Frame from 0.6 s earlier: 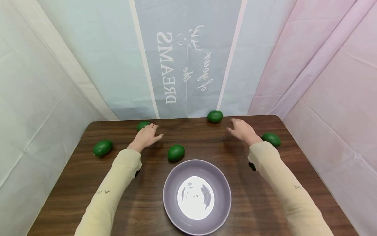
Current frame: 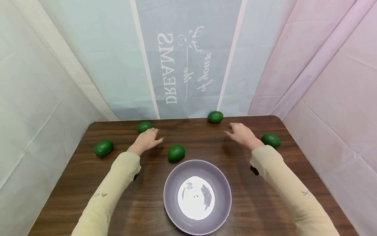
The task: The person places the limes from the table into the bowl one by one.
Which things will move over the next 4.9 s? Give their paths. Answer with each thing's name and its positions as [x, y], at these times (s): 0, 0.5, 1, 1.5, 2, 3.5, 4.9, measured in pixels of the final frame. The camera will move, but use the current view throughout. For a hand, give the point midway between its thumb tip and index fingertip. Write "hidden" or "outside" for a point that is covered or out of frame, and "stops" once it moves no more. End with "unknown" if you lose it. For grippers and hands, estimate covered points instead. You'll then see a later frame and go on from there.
left hand: [162, 135] [162, 138] [164, 141] [166, 143] [169, 144] [174, 146] [180, 147]
right hand: [230, 130] [231, 136] [231, 140] [230, 143] [229, 146] [223, 152] [216, 160]

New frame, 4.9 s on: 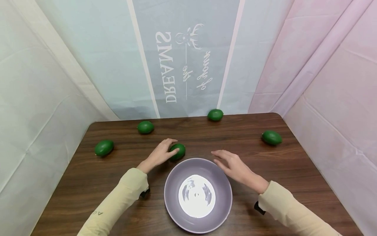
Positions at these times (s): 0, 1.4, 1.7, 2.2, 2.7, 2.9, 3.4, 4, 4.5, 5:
right hand: [216, 159] [213, 166] stops

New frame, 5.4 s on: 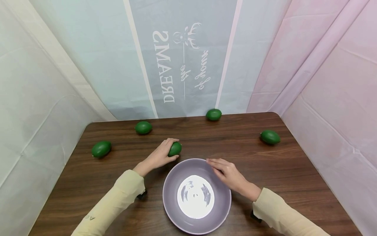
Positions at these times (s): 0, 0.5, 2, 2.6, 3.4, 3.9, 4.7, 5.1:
green lime: [174, 149] [174, 150] [177, 154] [178, 157] [183, 162] [186, 166] [190, 174] [191, 177]
left hand: [181, 149] [181, 149] [183, 154] [186, 157] [191, 163] [195, 168] [198, 176] [198, 180]

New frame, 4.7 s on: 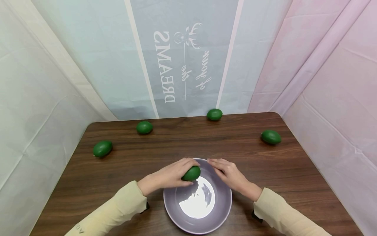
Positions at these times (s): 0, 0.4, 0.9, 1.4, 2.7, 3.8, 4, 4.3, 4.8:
green lime: [191, 174] [192, 177] [191, 182] stops
left hand: [199, 176] [199, 180] [200, 181] [199, 178] [182, 165] [167, 160] [165, 160] [161, 159] [157, 157]

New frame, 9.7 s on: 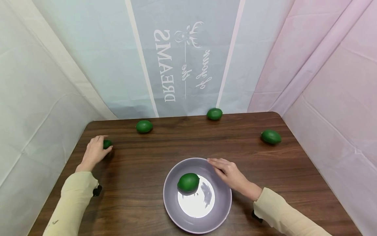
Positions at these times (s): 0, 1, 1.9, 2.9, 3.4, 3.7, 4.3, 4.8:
green lime: [104, 146] [104, 145] [104, 147] [110, 145] [112, 144] [114, 144] [119, 144] [123, 142]
left hand: [109, 142] [107, 143] [107, 145] [115, 143] [116, 142] [119, 142] [124, 141] [128, 141]

